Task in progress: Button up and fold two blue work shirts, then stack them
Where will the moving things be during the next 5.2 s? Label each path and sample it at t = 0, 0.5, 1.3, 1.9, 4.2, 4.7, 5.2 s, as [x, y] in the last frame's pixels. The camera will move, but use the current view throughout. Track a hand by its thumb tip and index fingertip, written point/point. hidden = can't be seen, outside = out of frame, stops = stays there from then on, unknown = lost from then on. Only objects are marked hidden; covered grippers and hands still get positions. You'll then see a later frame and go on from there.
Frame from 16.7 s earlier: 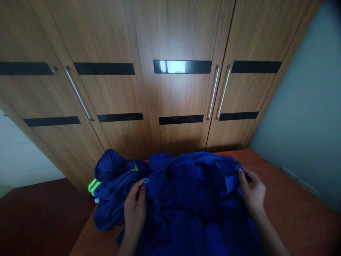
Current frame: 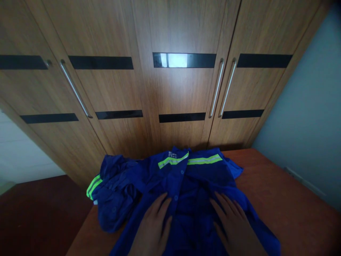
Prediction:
blue work shirt with reflective stripes: [192, 204] [192, 204] [189, 205] [189, 207] [185, 211] stops
left hand: [168, 217]/[172, 199] [175, 224]/[176, 203] [145, 215]/[147, 207] [148, 196]/[150, 182] unknown
right hand: [216, 221]/[209, 201] [216, 198]/[212, 185] [207, 227]/[203, 210] [208, 228]/[202, 211] [202, 238]/[199, 242] [201, 240]/[200, 249] [202, 231]/[198, 233]

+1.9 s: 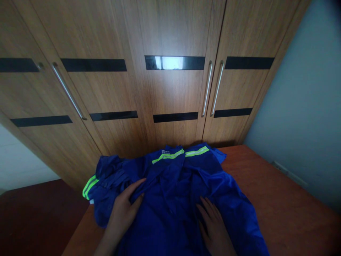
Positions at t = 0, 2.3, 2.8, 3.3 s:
right hand: [201, 220]/[196, 205] [194, 228]/[192, 233] [193, 230]/[193, 239] [194, 221]/[190, 225]

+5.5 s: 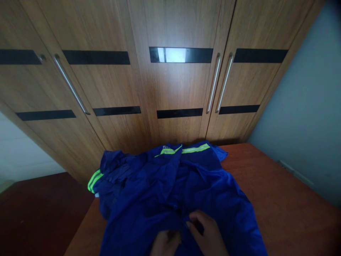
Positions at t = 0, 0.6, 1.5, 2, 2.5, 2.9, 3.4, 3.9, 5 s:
right hand: [189, 221]/[188, 225] [191, 230]/[184, 221] [192, 223]/[189, 216] [196, 240]/[191, 242] unknown

